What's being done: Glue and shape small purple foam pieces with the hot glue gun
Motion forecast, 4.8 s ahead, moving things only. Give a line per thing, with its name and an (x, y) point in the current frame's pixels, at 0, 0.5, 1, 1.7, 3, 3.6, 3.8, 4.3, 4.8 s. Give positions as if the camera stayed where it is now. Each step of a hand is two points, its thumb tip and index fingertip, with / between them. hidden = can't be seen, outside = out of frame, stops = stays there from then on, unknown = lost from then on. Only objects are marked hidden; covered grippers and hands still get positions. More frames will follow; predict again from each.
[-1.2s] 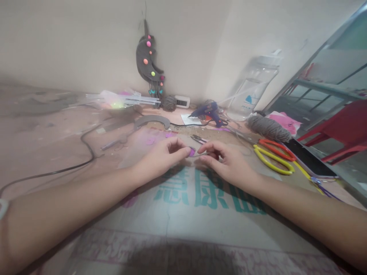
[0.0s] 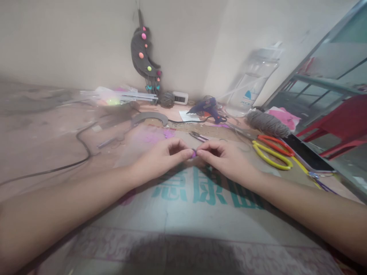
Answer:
small purple foam heart with yarn: (194, 154) (193, 153) (194, 154) (200, 145) (191, 149) (193, 153) (193, 155) (197, 147) (197, 148)
left hand: (194, 152)/(189, 157) (194, 159)/(200, 147) (194, 159)/(201, 149) (186, 143)/(186, 141) (189, 155)/(195, 143) (192, 159)/(200, 147) (193, 161)/(202, 148) (183, 144)/(186, 135) (184, 144)/(188, 138)
right hand: (198, 152)/(197, 158) (197, 150)/(199, 157) (199, 149)/(202, 160) (202, 141)/(203, 150) (199, 152)/(198, 152) (202, 146)/(197, 155) (196, 152)/(197, 158) (200, 144)/(201, 151) (199, 144)/(200, 152)

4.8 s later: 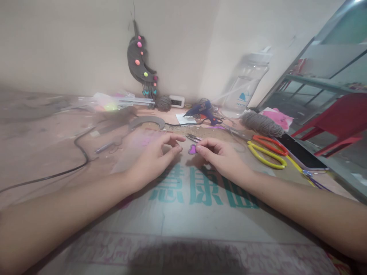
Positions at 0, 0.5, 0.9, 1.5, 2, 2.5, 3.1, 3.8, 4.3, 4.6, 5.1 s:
small purple foam heart with yarn: (192, 150) (192, 152) (190, 154) (187, 156) (186, 153) (182, 147) (183, 148) (178, 140) (182, 144) (183, 148) (184, 150)
pink thread snips: (198, 140) (198, 140) (198, 140) (198, 140) (198, 140) (198, 140) (217, 129) (197, 152) (197, 148) (194, 151) (194, 152)
left hand: (179, 146)/(184, 141) (180, 151)/(184, 146) (183, 147)/(181, 159) (187, 152)/(183, 160) (185, 150)/(182, 158) (182, 143)/(180, 152) (182, 144)/(181, 151) (177, 136)/(177, 146) (180, 140)/(179, 150) (184, 144)/(179, 155) (185, 146)/(180, 155)
right hand: (194, 147)/(196, 154) (193, 149)/(195, 155) (193, 152)/(193, 157) (193, 153)/(192, 160) (195, 150)/(191, 153) (203, 143)/(200, 134) (217, 125)/(211, 126) (197, 155)/(189, 153) (198, 152)/(192, 147) (197, 155)/(191, 149) (196, 157)/(191, 150)

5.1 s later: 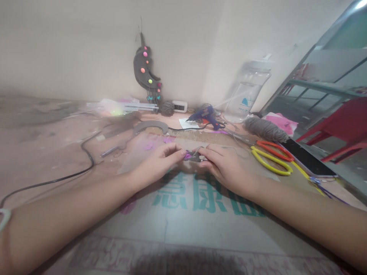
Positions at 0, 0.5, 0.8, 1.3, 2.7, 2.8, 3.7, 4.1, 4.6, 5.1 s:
small purple foam heart with yarn: (188, 155) (188, 156) (188, 155) (190, 162) (193, 166) (193, 165) (192, 157) (194, 159) (194, 160) (198, 156)
left hand: (188, 151)/(183, 160) (188, 151)/(184, 160) (188, 151)/(183, 160) (190, 158)/(187, 165) (192, 161)/(189, 168) (192, 160)/(191, 166) (189, 157)/(187, 164) (191, 160)/(190, 166) (192, 161)/(191, 167) (187, 152)/(189, 157)
right hand: (200, 162)/(194, 155) (200, 162)/(194, 157) (204, 156)/(196, 149) (200, 160)/(196, 149) (194, 165)/(194, 169) (194, 164)/(195, 169) (202, 150)/(198, 156) (197, 157)/(198, 164) (197, 157)/(197, 162) (199, 154)/(200, 160)

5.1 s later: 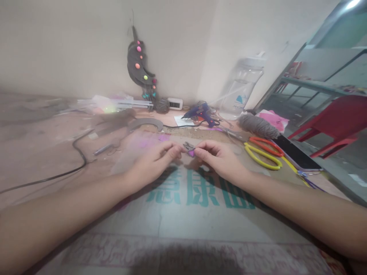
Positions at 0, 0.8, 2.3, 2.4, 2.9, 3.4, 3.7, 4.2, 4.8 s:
small purple foam heart with yarn: (192, 153) (194, 150) (175, 137) (178, 137) (184, 149) (184, 150) (185, 150) (180, 145) (179, 143)
blue hot glue gun: (200, 112) (200, 112) (200, 112) (200, 112) (200, 112) (201, 112) (201, 112) (218, 100) (220, 150)
left hand: (181, 149)/(184, 153) (182, 152)/(182, 163) (178, 136)/(172, 145) (178, 136)/(174, 145) (184, 148)/(181, 154) (184, 147)/(181, 153) (185, 148)/(180, 154) (181, 143)/(177, 150) (180, 141)/(177, 149)
right hand: (193, 150)/(194, 157) (196, 146)/(195, 154) (198, 142)/(192, 147) (197, 144)/(192, 148) (217, 128)/(217, 124) unknown

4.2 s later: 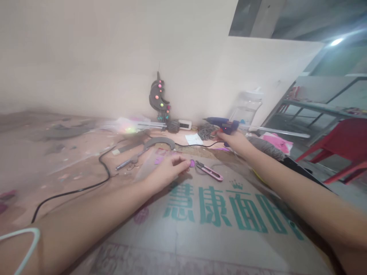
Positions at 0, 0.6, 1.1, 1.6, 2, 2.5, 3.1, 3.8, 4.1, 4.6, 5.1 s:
small purple foam heart with yarn: (192, 163) (191, 162) (191, 161) (191, 162) (191, 162) (191, 162) (191, 162) (199, 174) (201, 176) (191, 160) (191, 162)
blue hot glue gun: (224, 125) (227, 170) (228, 169) (228, 170) (227, 171) (226, 171) (226, 170) (239, 145) (222, 127) (205, 131) (207, 134)
left hand: (194, 162)/(189, 168) (193, 160)/(189, 167) (192, 160)/(188, 167) (192, 161)/(188, 168) (193, 161)/(188, 167) (192, 162)/(188, 168) (193, 161)/(188, 167) (197, 175)/(196, 178) (198, 175)/(197, 179) (193, 161)/(187, 167) (194, 161)/(187, 168)
right hand: (216, 132)/(213, 134) (218, 176)/(219, 175) (219, 176)/(222, 177) (218, 175)/(219, 175) (217, 177)/(217, 175) (216, 177)/(217, 177) (218, 176)/(218, 175) (232, 149)/(226, 159) (216, 134)/(218, 135) (206, 136)/(207, 137) (219, 138)/(220, 138)

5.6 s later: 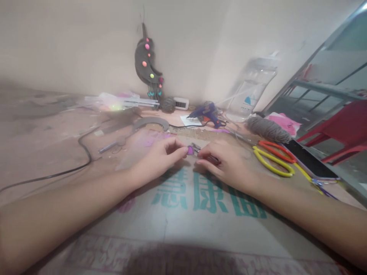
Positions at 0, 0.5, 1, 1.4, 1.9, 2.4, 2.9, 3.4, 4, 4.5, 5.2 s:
small purple foam heart with yarn: (190, 150) (194, 155) (193, 155) (192, 152) (188, 146) (191, 155) (191, 158) (191, 155) (190, 153) (193, 158) (157, 115)
pink thread snips: (206, 155) (206, 155) (206, 155) (206, 155) (206, 155) (204, 149) (227, 127) (219, 161) (216, 158) (209, 141) (203, 148)
left hand: (190, 149)/(185, 157) (192, 153)/(189, 159) (192, 154)/(188, 160) (191, 152)/(187, 157) (190, 146)/(183, 154) (191, 153)/(187, 159) (191, 157)/(189, 163) (192, 152)/(186, 159) (192, 152)/(186, 159) (193, 156)/(189, 161) (157, 113)/(154, 122)
right hand: (197, 161)/(200, 160) (197, 161)/(199, 160) (199, 160)/(199, 160) (202, 158)/(199, 158) (215, 139)/(214, 146) (208, 153)/(201, 150) (229, 130)/(226, 136) (204, 161)/(198, 155) (201, 162)/(200, 152) (212, 145)/(202, 140) (209, 145)/(204, 139)

